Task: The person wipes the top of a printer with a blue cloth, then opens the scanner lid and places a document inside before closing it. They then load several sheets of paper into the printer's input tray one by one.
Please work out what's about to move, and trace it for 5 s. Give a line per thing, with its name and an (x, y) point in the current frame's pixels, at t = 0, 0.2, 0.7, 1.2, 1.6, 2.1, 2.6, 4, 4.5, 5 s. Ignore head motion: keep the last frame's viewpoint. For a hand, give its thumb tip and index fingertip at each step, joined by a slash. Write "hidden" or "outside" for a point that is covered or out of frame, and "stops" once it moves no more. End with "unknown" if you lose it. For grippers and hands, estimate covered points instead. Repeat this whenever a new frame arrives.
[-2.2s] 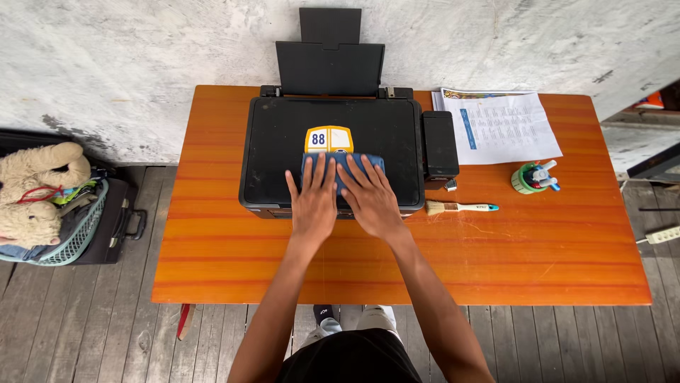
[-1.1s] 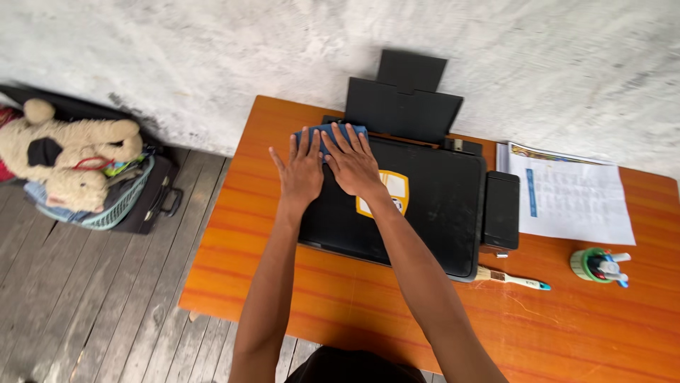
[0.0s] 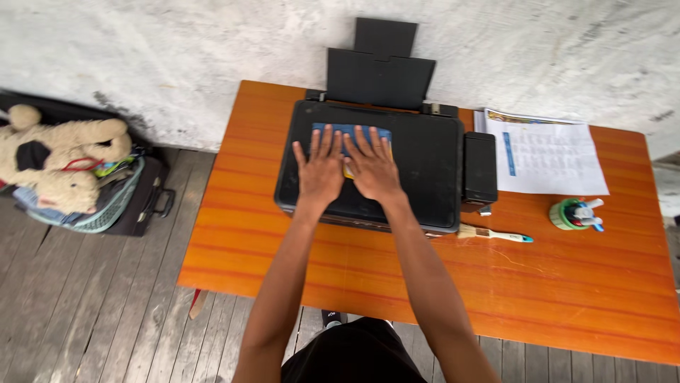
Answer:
blue cloth: (352, 141) (313, 152) (435, 187) (328, 187) (346, 200) (416, 216) (331, 195) (446, 172) (443, 115) (433, 118)
left hand: (340, 159)/(335, 134) (303, 166)/(300, 145) (414, 199)/(427, 175) (315, 206)/(312, 181) (333, 216)/(333, 191) (399, 231)/(403, 206) (320, 208)/(320, 185) (434, 189)/(438, 166) (432, 129)/(429, 110) (436, 134)/(436, 113)
right hand: (346, 160)/(347, 136) (309, 172)/(309, 149) (431, 206)/(433, 182) (322, 211)/(323, 184) (339, 228)/(341, 199) (405, 236)/(409, 211) (326, 222)/(328, 194) (446, 192)/(448, 169) (441, 124)/(436, 108) (446, 128)/(450, 111)

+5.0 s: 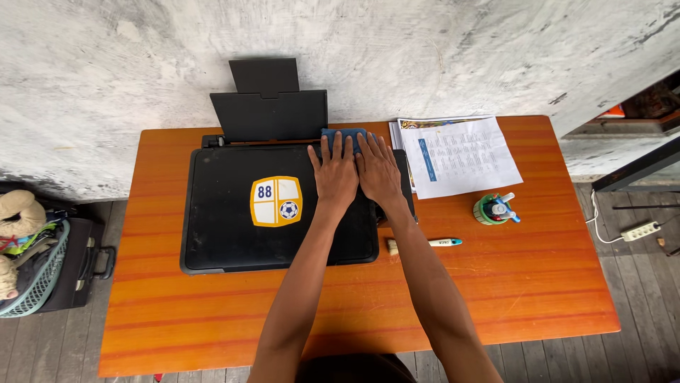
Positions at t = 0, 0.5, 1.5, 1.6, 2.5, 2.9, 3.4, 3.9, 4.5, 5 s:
blue cloth: (345, 145) (355, 189) (227, 218) (258, 221) (231, 265) (278, 265) (260, 264) (360, 241) (209, 229) (241, 226)
left hand: (352, 161)/(348, 139) (355, 210)/(353, 188) (228, 240)/(220, 215) (255, 242)/(250, 217) (230, 289)/(221, 262) (266, 294)/(264, 264) (253, 286)/(250, 262) (357, 263)/(352, 239) (204, 248)/(197, 227) (235, 248)/(231, 226)
right hand: (358, 154)/(362, 135) (362, 206)/(364, 183) (239, 239)/(231, 212) (265, 244)/(260, 216) (236, 288)/(228, 261) (276, 284)/(273, 258) (267, 288)/(259, 260) (363, 263)/(360, 237) (214, 249)/(207, 223) (245, 251)/(242, 222)

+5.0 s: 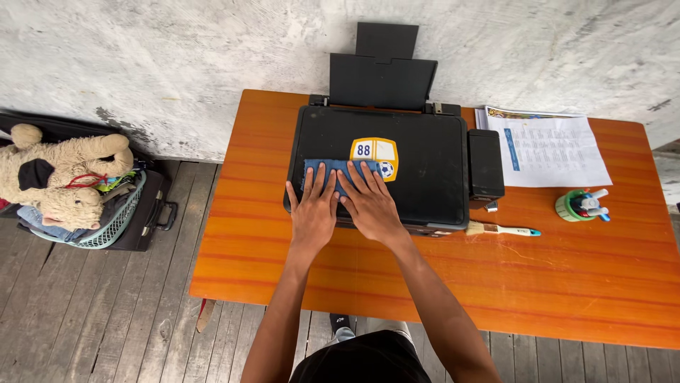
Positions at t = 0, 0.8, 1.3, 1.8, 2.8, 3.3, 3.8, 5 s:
blue cloth: (341, 177) (317, 124) (368, 182) (388, 119) (440, 148) (441, 127) (442, 197) (390, 211)
left hand: (335, 195)/(331, 175) (311, 140)/(307, 122) (362, 202)/(359, 181) (382, 134)/(380, 115) (432, 165)/(434, 144) (433, 145)/(435, 125) (433, 217)/(436, 194) (378, 232)/(379, 207)
right hand: (342, 199)/(341, 174) (316, 142)/(313, 121) (369, 207)/(368, 181) (384, 134)/(386, 114) (438, 167)/(442, 144) (439, 146)/(444, 123) (439, 219)/(444, 194) (382, 234)/(384, 208)

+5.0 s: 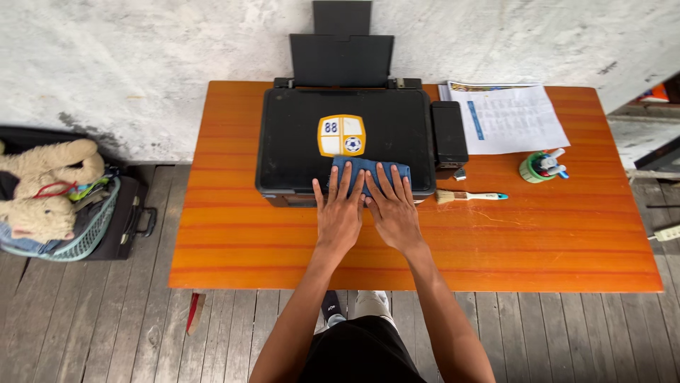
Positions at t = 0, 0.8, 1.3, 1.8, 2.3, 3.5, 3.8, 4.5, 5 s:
blue cloth: (371, 177) (349, 172) (412, 107) (296, 94) (321, 140) (501, 141) (497, 157) (517, 143) (524, 141)
left hand: (361, 197)/(360, 174) (342, 192)/(340, 170) (405, 120)/(406, 101) (293, 108)/(285, 92) (318, 155)/(312, 136) (503, 150)/(503, 137) (496, 169)/(495, 150) (516, 153)/(512, 133) (512, 154)/(518, 133)
right hand: (365, 199)/(365, 174) (350, 198)/(349, 172) (410, 123)/(413, 100) (295, 110)/(291, 90) (324, 163)/(321, 139) (521, 164)/(514, 142) (514, 169)/(508, 152) (533, 141)/(515, 129) (546, 135)/(526, 126)

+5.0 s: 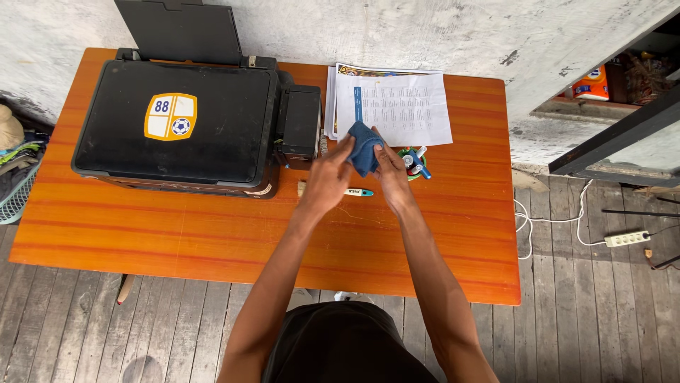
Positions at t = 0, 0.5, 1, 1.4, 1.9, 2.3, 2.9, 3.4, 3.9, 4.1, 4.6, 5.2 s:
blue cloth: (363, 149) (352, 166) (361, 160) (366, 167) stops
black scanner lid with sticker: (175, 119) (175, 119) (175, 119) (175, 119) (175, 119) (175, 119) (175, 119) (175, 119) (175, 119) (168, 127) (157, 113) outside
white printed sheet with blue-headed table: (392, 110) (392, 110) (392, 110) (392, 110) (392, 110) (392, 107) (379, 85) (315, 112) (273, 137) (269, 133) (307, 88) (313, 66)
left hand: (346, 164)/(353, 141) (330, 179)/(337, 171) (356, 175)/(352, 160) (340, 174)/(340, 167) (348, 138)/(335, 126) (345, 134)/(330, 118) (346, 104)/(338, 85) (288, 144)/(276, 127) (187, 205)/(171, 185) (175, 198)/(150, 177) (151, 169)/(122, 149) outside
right hand: (377, 145)/(372, 132) (349, 183)/(347, 162) (370, 170)/(367, 159) (360, 184)/(355, 172) (378, 127)/(375, 121) (382, 128)/(381, 120) (382, 126)/(382, 92) (358, 139)/(341, 106) (289, 167)/(264, 142) (272, 166)/(249, 136) (283, 138)/(289, 120) (294, 110)/(299, 95)

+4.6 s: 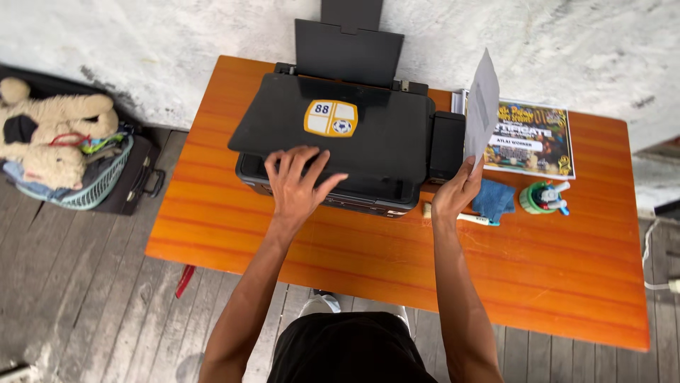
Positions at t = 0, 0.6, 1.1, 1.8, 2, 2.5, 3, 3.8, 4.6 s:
black scanner lid with sticker: (335, 122) (354, 16) (357, 9) stops
white printed sheet with blue-headed table: (481, 112) (490, 92) (538, 73) (353, 117) (340, 146) (339, 151) (344, 133) stops
left hand: (346, 177)/(325, 156) outside outside (294, 132)/(286, 119) (273, 132)/(269, 125) (266, 138)/(274, 128) (309, 125)/(295, 94) (303, 129)/(288, 103) (305, 122)/(292, 99)
right hand: (472, 158)/(472, 141) (489, 133)/(486, 119) (530, 120)/(521, 117) (413, 154)/(418, 148) (408, 160)/(410, 150) (407, 142)/(421, 114) (377, 127)/(390, 97) (348, 146)/(371, 112) (358, 137)/(380, 108)

